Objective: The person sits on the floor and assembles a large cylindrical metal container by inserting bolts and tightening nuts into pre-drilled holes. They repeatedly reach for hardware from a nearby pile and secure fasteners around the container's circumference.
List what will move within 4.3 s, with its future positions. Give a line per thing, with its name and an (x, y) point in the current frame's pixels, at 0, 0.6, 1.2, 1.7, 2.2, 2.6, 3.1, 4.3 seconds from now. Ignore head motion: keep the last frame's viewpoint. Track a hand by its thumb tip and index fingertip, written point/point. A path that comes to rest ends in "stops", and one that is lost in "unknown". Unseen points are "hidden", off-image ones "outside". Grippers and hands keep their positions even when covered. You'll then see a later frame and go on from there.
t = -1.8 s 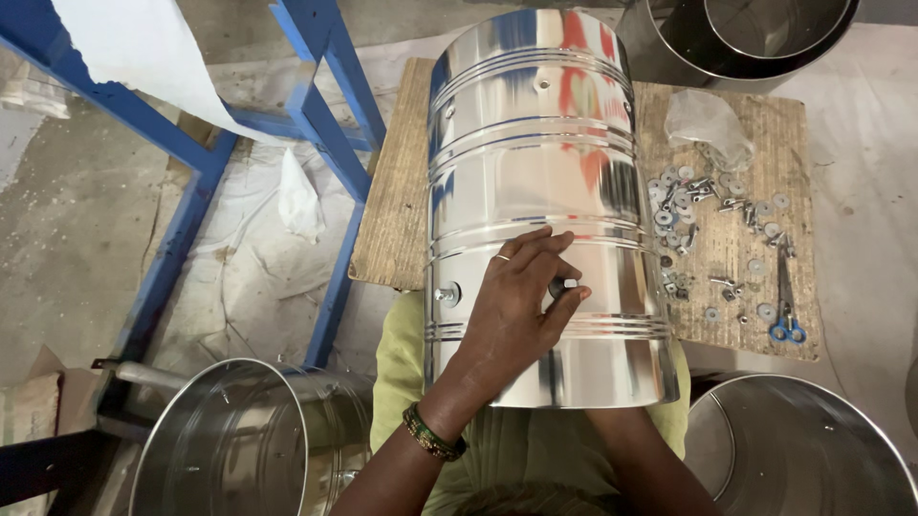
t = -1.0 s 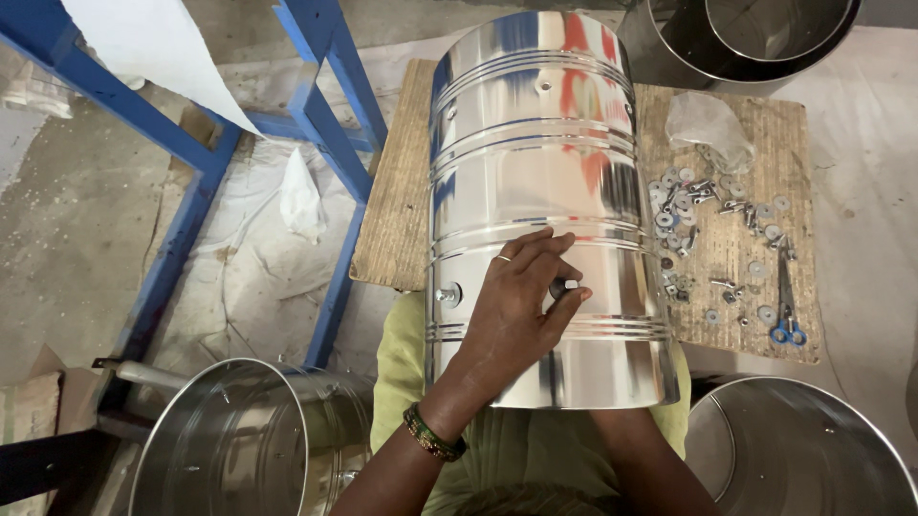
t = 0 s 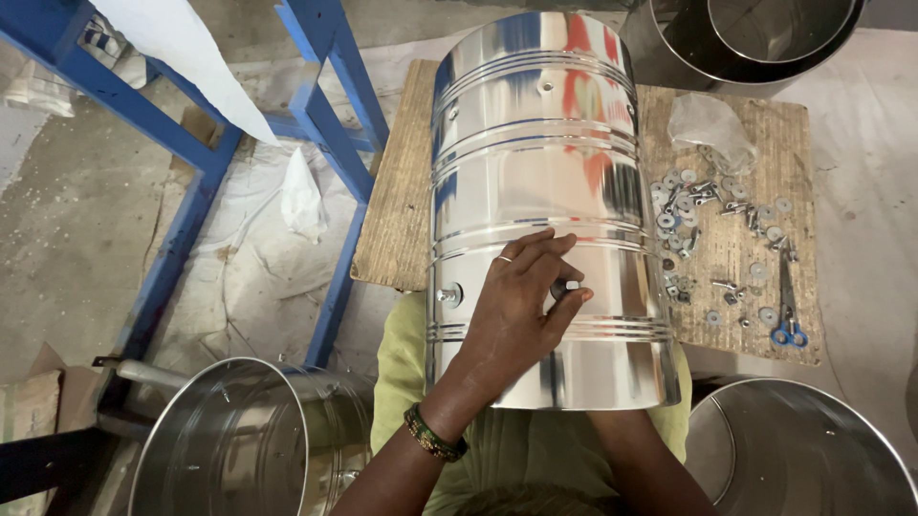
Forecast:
large shiny steel cylinder: (545, 214) (545, 214) (545, 214) (543, 218) (527, 224) (521, 224) (503, 222) (514, 247)
silver bolt: (567, 287) (566, 287) (566, 287) (565, 291) (539, 293) (495, 293) (461, 296) (403, 306)
left hand: (585, 296)/(570, 279) (584, 297)/(569, 280) (586, 297)/(570, 282) (583, 300)/(570, 283) (557, 302)/(545, 286) (514, 303)/(503, 285) (484, 302)/(469, 286) (418, 308)/(414, 292)
right hand: (593, 283)/(562, 265) (599, 288)/(565, 265) (599, 286)/(566, 266) (599, 296)/(568, 277) (621, 341)/(591, 324) (617, 392)/(620, 388) (648, 355)/(658, 348) (616, 427)/(609, 376)

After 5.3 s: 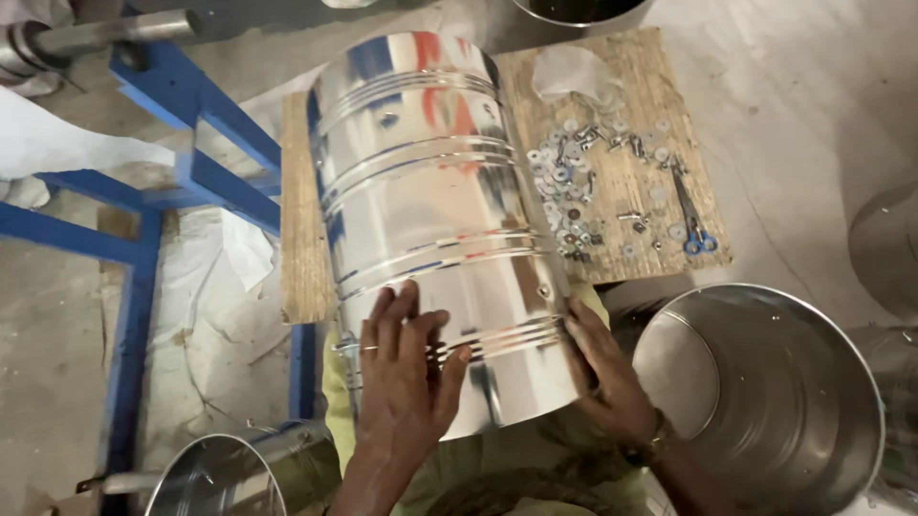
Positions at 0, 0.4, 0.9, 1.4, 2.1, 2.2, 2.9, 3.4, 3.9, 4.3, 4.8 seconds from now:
large shiny steel cylinder: (438, 232) (436, 228) (438, 223) (434, 223) (394, 238) (381, 240) (409, 230) (427, 217) (421, 222) (421, 239) (402, 234)
silver bolt: hidden hidden hidden (605, 180) (447, 269) (436, 282) (425, 316) (430, 322) (430, 330) (432, 323) (417, 317)
flat metal washer: hidden hidden hidden hidden hidden hidden hidden hidden hidden (591, 193) (489, 302)
left hand: (464, 351)/(437, 316) (479, 324)/(440, 305) (475, 338)/(440, 325) (473, 327)/(441, 309) (366, 322)/(373, 286) (361, 327)/(371, 296) (436, 325)/(416, 301) (443, 331)/(422, 315) (441, 336)/(428, 323) (445, 331)/(429, 316) (421, 324)/(418, 310)
right hand: (564, 387)/(569, 318) (626, 291)/(619, 282) (597, 176)/(598, 164) (604, 180)/(602, 170) (464, 266)/(449, 252) (449, 279)/(433, 265) (446, 312)/(431, 299) (607, 181)/(607, 178) (589, 199)/(590, 193) (599, 194)/(598, 184) (503, 297)/(497, 284)

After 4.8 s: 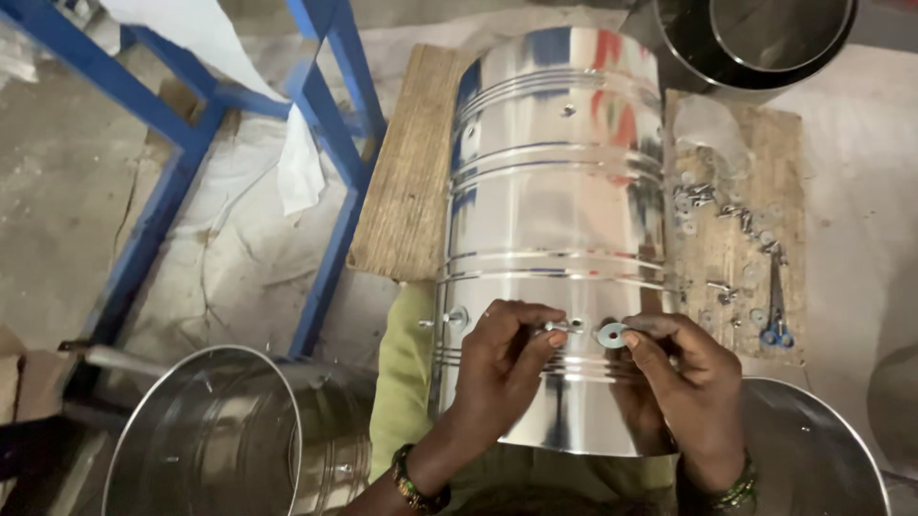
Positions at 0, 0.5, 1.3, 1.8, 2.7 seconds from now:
large shiny steel cylinder: (556, 236) (556, 236) (548, 238) (562, 235) (584, 242)
flat metal washer: (612, 335) (579, 331) (573, 323) (576, 327) (566, 332)
right hand: (631, 336)/(628, 321) (594, 333)/(595, 314) (594, 324)/(586, 307) (607, 326)/(597, 312) (702, 361)/(697, 359)

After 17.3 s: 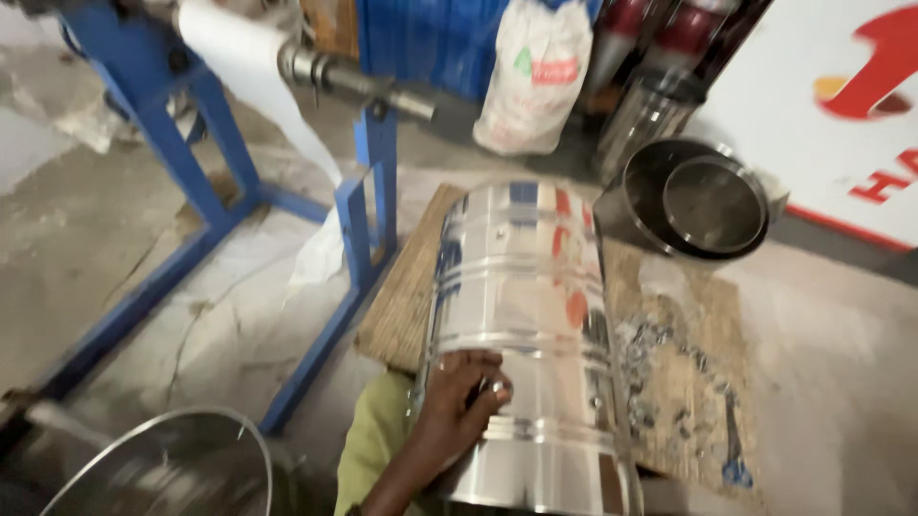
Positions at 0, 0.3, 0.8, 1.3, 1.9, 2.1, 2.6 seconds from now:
large shiny steel cylinder: (522, 344) (522, 332) (522, 327) (540, 328) (552, 338) (542, 331) (541, 331)
silver bolt: (495, 387) (480, 386) (433, 379) (417, 376) hidden hidden hidden
flat metal washer: (488, 387) (476, 387) (442, 381) hidden hidden hidden hidden
left hand: (502, 395)/(500, 384) (490, 393)/(489, 383) (436, 383)/(439, 377) (417, 379)/(422, 371) (462, 383)/(455, 338) (457, 381)/(448, 337) (498, 419)/(484, 354)
right hand: (669, 472)/(689, 433) (642, 476)/(658, 437) (630, 487)/(645, 446) (610, 478)/(623, 444) (635, 474)/(602, 466) (607, 476)/(585, 472) (595, 445)/(571, 439)

